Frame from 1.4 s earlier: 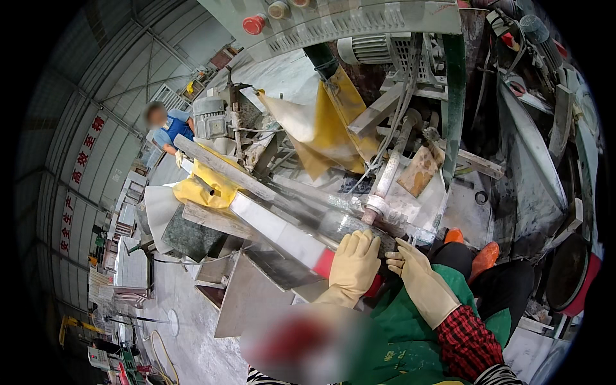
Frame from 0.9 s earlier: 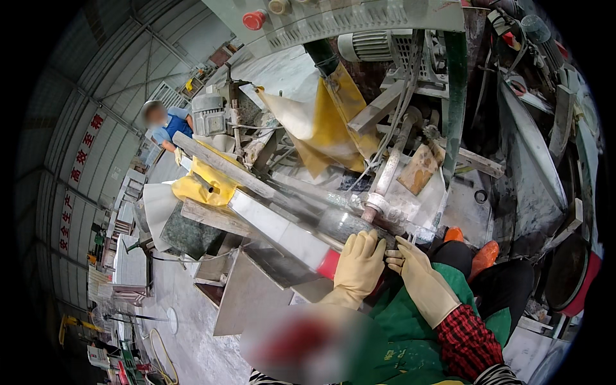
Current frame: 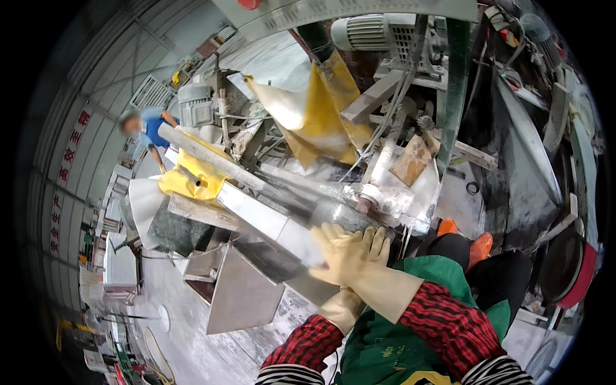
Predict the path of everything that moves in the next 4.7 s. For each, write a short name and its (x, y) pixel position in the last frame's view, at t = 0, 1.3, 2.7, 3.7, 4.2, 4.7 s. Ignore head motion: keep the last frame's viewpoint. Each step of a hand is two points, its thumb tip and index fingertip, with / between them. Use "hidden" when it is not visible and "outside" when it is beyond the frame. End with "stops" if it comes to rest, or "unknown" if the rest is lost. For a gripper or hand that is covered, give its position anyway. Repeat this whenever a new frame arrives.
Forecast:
small white marble tile: (302, 243) (584, 227) (596, 241) hidden hidden hidden
small white marble tile: hidden hidden hidden (292, 240) (483, 166) (585, 261)
left hand: (361, 250)/(370, 234) (321, 228)/(321, 213) (357, 247)/(358, 229) (366, 248)/(360, 229) (373, 257)/(372, 239) (312, 212)/(309, 202)
right hand: (319, 263)/(319, 229) (574, 231)/(579, 224) (510, 186)/(513, 170) (305, 245)/(298, 224) (487, 183)/(489, 170) (580, 264)/(586, 264)

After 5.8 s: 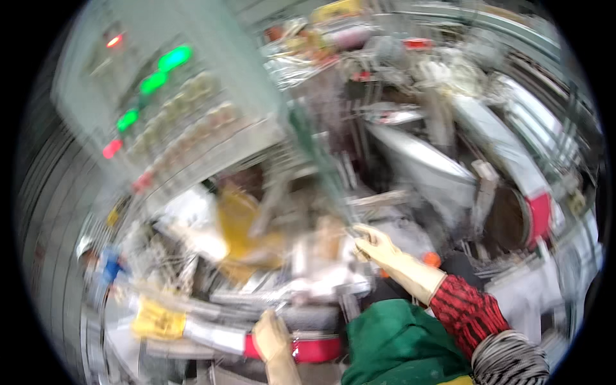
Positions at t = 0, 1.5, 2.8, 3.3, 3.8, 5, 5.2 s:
small white marble tile: hidden (237, 339) (242, 335) (339, 238) (353, 273) (335, 292) (330, 290)
left hand: (279, 320)/(275, 315) (289, 315)/(283, 299) (311, 309)/(301, 297) (306, 314)/(298, 300) (281, 310)/(276, 298) (290, 311)/(280, 298) (293, 313)/(282, 299)
right hand: (363, 243)/(358, 228) (333, 308)/(328, 300) (259, 347)/(244, 320) (339, 249)/(340, 243) (358, 272)/(354, 282) (340, 289)/(340, 286) (339, 290)/(335, 287)

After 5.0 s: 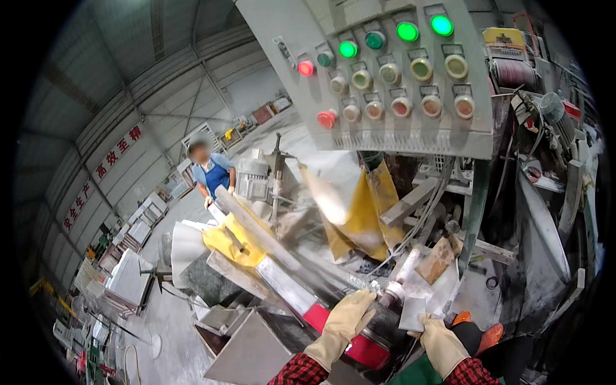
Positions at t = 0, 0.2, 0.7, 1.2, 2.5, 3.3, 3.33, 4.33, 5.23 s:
small white marble tile: (414, 313) (413, 308) (407, 307) (414, 303) (496, 274) hidden hidden hidden hidden
left hand: (374, 310)/(373, 293) (375, 312)/(374, 294) (379, 312)/(379, 297) (383, 315)/(384, 298) (365, 307)/(362, 299) (348, 315)/(343, 305) (351, 318)/(346, 308) (347, 328)/(339, 309) (342, 311)/(343, 299)
right hand: (420, 313)/(420, 310) (419, 313)/(417, 308) (418, 309)/(415, 311) (422, 311)/(423, 308) (505, 285)/(504, 279) unknown

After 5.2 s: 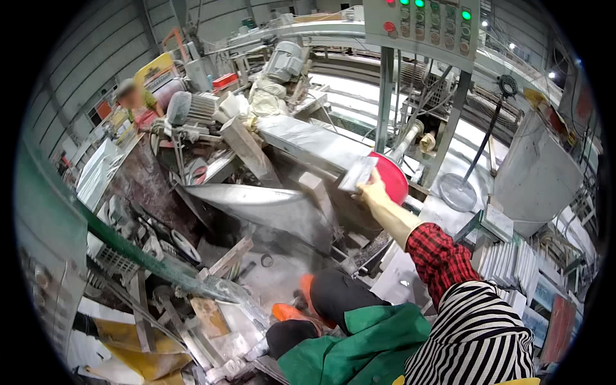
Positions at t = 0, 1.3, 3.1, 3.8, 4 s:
right hand: (357, 184)/(366, 168) (229, 375)/(217, 381) (365, 163)/(359, 157) (242, 369)/(235, 363) (245, 365)/(239, 356)

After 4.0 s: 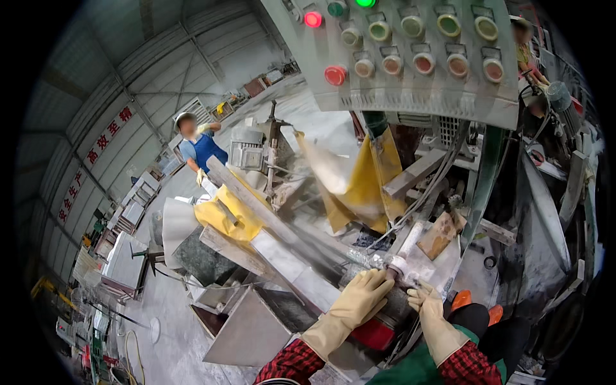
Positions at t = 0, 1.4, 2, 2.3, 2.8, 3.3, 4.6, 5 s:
small white marble tile: (325, 295) (362, 268) (438, 284) (431, 278) (442, 273) (583, 291) hidden hidden
left hand: (384, 300)/(394, 281) (390, 307)/(393, 298) (366, 272)/(367, 259) (360, 275)/(358, 266) (361, 274)/(360, 265) (362, 276)/(360, 262) (367, 280)/(360, 264) (315, 268)/(302, 258)
right hand: (418, 290)/(421, 281) (380, 274)/(378, 259) (444, 287)/(440, 280) (436, 288)/(434, 278) (443, 285)/(442, 269) (572, 297)/(578, 292) (389, 280)/(385, 265) (393, 283)/(396, 273)

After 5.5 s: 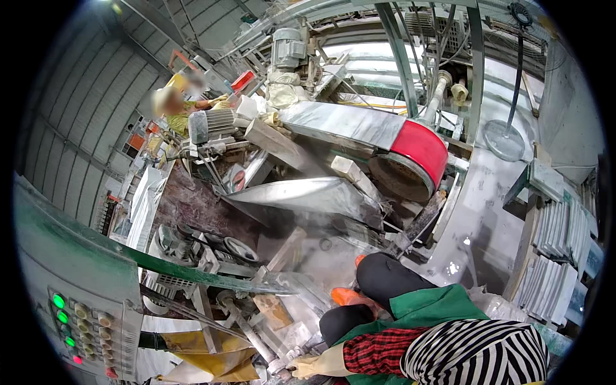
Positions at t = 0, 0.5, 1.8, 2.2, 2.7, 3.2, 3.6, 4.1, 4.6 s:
small white marble tile: hidden hidden (406, 134) (405, 130) (400, 132) (393, 132) stops
right hand: (294, 375)/(286, 370) (294, 366)/(282, 357) (412, 139)/(410, 136) (417, 139)/(415, 136) (407, 143)/(405, 139) (360, 179)/(359, 160) (277, 366)/(271, 365) (298, 370)/(291, 371) (296, 375)/(295, 374)

